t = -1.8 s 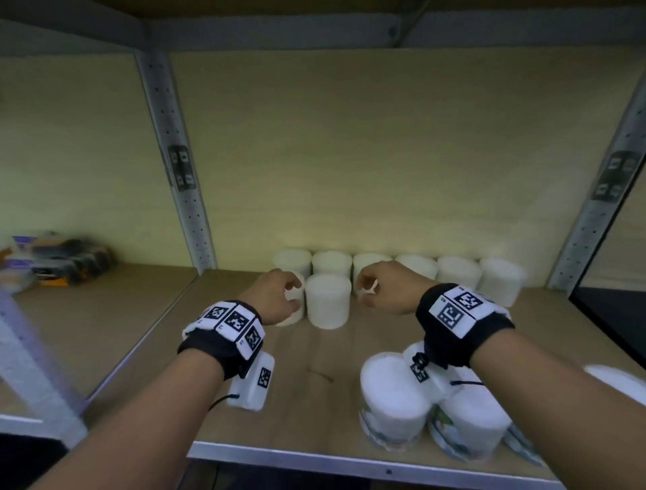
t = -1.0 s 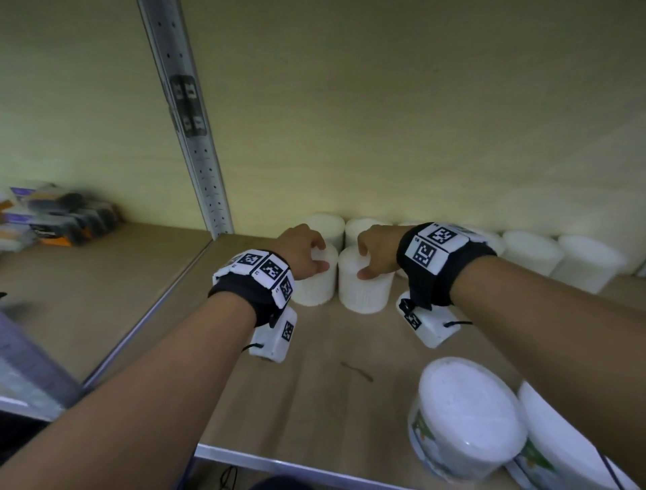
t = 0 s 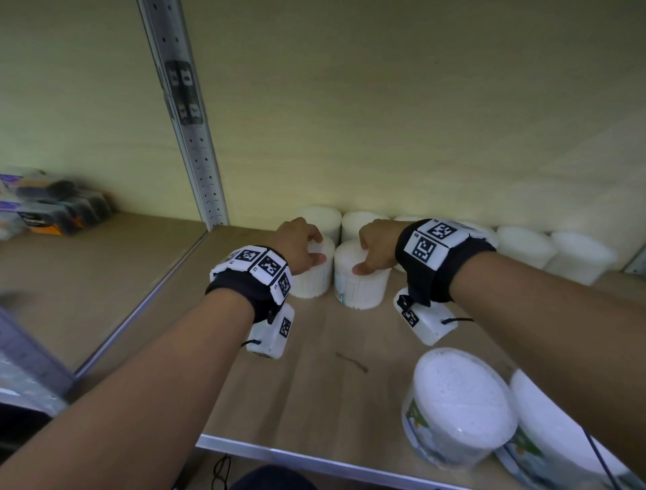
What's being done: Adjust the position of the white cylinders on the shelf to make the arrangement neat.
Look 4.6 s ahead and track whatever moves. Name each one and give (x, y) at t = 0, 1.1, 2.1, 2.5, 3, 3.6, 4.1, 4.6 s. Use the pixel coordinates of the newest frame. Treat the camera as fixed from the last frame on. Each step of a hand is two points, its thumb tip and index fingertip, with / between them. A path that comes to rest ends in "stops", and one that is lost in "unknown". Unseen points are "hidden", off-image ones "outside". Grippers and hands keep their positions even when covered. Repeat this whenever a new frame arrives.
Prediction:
left hand: (325, 255)/(318, 236) (324, 256)/(319, 237) (325, 256)/(320, 237) (324, 256)/(320, 238) (294, 254)/(324, 242) (321, 254)/(315, 234) (298, 253)/(325, 242) (323, 251)/(310, 237)

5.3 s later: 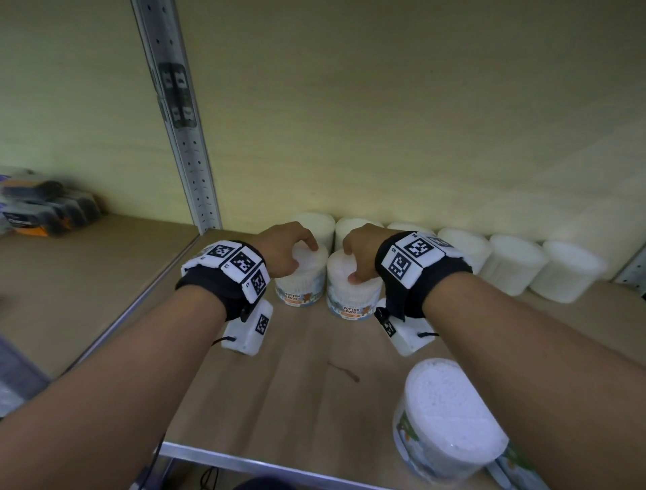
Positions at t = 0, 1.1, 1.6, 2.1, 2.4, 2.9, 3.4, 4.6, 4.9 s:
white cylindrical cotton swab tub: (301, 278) (264, 347) (260, 400) (265, 410) (275, 403) hidden hidden hidden hidden
white cylindrical cotton swab tub: (353, 287) (335, 351) (348, 394) (354, 400) (349, 387) (349, 387) hidden hidden hidden
left hand: (293, 261)/(314, 247) (270, 333)/(282, 306) (274, 384)/(283, 348) (284, 387)/(291, 353) (333, 309)/(345, 295) (508, 245)/(500, 226) (551, 250)/(531, 231) (536, 258)/(516, 242) (538, 258)/(517, 242)
right hand: (343, 276)/(352, 250) (322, 363)/(334, 316) (339, 411)/(339, 356) (345, 413)/(342, 353) (390, 342)/(384, 302) (550, 258)/(548, 242) (579, 246)/(588, 238) (564, 255)/(584, 246) (565, 258)/(582, 243)

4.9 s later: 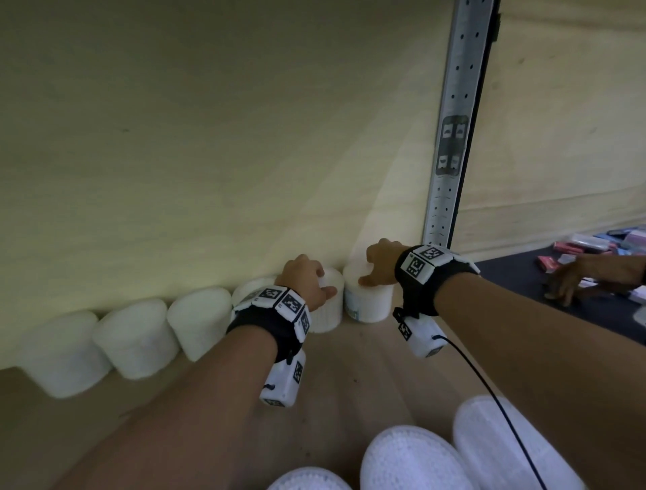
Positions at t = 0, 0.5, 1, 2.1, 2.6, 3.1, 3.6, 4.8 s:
left hand: (335, 287)/(319, 273) (335, 287)/(319, 274) (334, 287)/(320, 273) (335, 287)/(320, 273) (331, 288)/(323, 271) (319, 277)/(325, 264) (326, 286)/(322, 272) (315, 286)/(326, 268)
right hand: (358, 279)/(372, 256) (365, 273)/(356, 258) (356, 281)/(369, 259) (369, 281)/(360, 258) stops

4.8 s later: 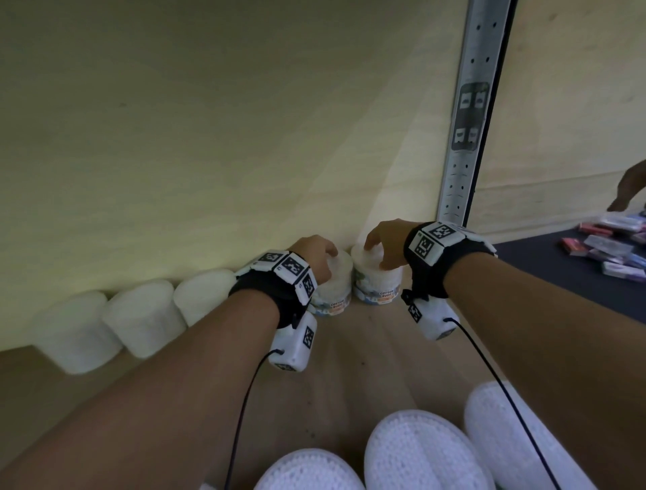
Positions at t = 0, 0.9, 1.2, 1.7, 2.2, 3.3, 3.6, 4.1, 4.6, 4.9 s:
white cylindrical cotton swab tub: (332, 286) (344, 332) (357, 372) (372, 394) (357, 397) stops
white cylindrical cotton swab tub: (378, 276) (402, 317) (425, 355) (447, 370) (438, 361) hidden hidden hidden hidden hidden
white cylindrical cotton swab tub: (204, 295) (204, 295) (204, 295) (204, 295) (204, 295) (207, 314) (207, 314) stops
white cylindrical cotton swab tub: (255, 276) (255, 276) (255, 276) (255, 276) (255, 276) (262, 299) stops
left hand: (322, 268)/(334, 249) (344, 317)/(348, 291) (359, 373)/(364, 329) (379, 404)/(387, 352) (293, 333)/(307, 306) (215, 293)/(210, 278) stops
right hand: (380, 262)/(368, 242) (402, 306)/(400, 280) (431, 349)/(418, 313) (455, 386)/(431, 334) (389, 322)/(383, 301) (250, 288)/(272, 268) (257, 287)/(271, 266) (260, 275)/(261, 259) (260, 285)/(270, 264) (267, 270)/(255, 262)

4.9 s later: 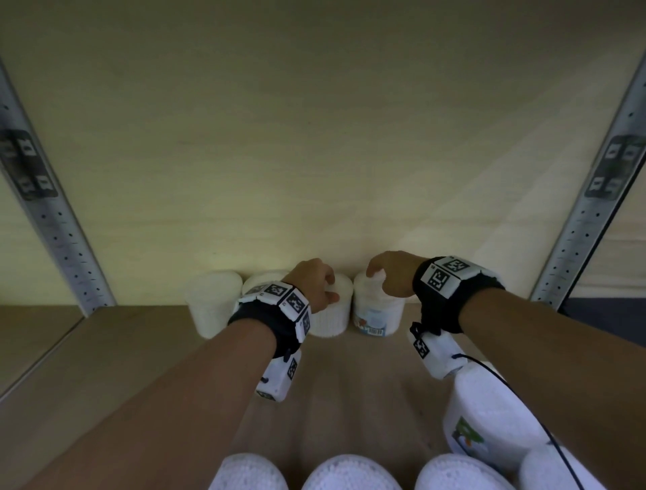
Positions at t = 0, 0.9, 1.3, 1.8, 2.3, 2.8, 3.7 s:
left hand: (337, 293)/(329, 278) (337, 293)/(329, 278) (337, 293)/(330, 278) (337, 293)/(331, 279) (337, 293)/(330, 280) (310, 289)/(339, 283) (319, 293)/(338, 279)
right hand: (386, 281)/(369, 272) (384, 291)/(373, 274) (366, 285)/(385, 285) (366, 296)/(384, 288) (373, 296)/(380, 279) stops

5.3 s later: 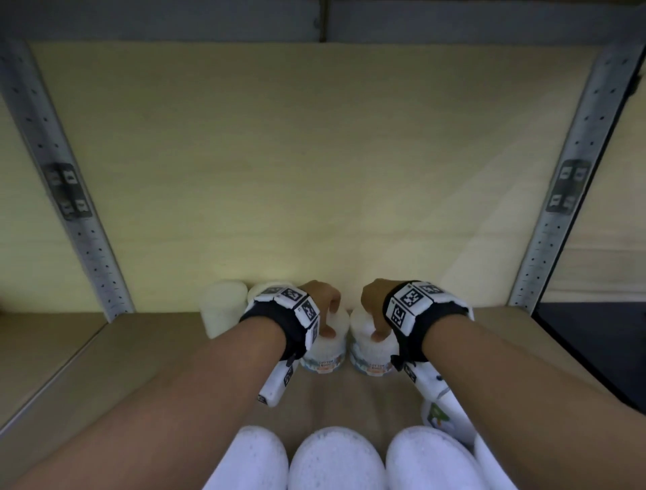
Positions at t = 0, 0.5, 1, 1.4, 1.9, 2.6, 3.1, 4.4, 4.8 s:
white cylindrical cotton swab tub: (325, 345) (333, 382) (335, 401) (321, 401) stops
white cylindrical cotton swab tub: hidden (385, 383) (391, 397) (398, 401) stops
white cylindrical cotton swab tub: (263, 289) (263, 289) (263, 289) (263, 289) (263, 289) (264, 313) stops
left hand: (334, 330)/(335, 310) (329, 394)/(326, 357) (337, 412)/(335, 374) (292, 364)/(289, 358) (225, 310)/(223, 292) (231, 298)/(227, 284) (230, 298)/(229, 283) (232, 302)/(231, 286) (232, 303)/(232, 287)

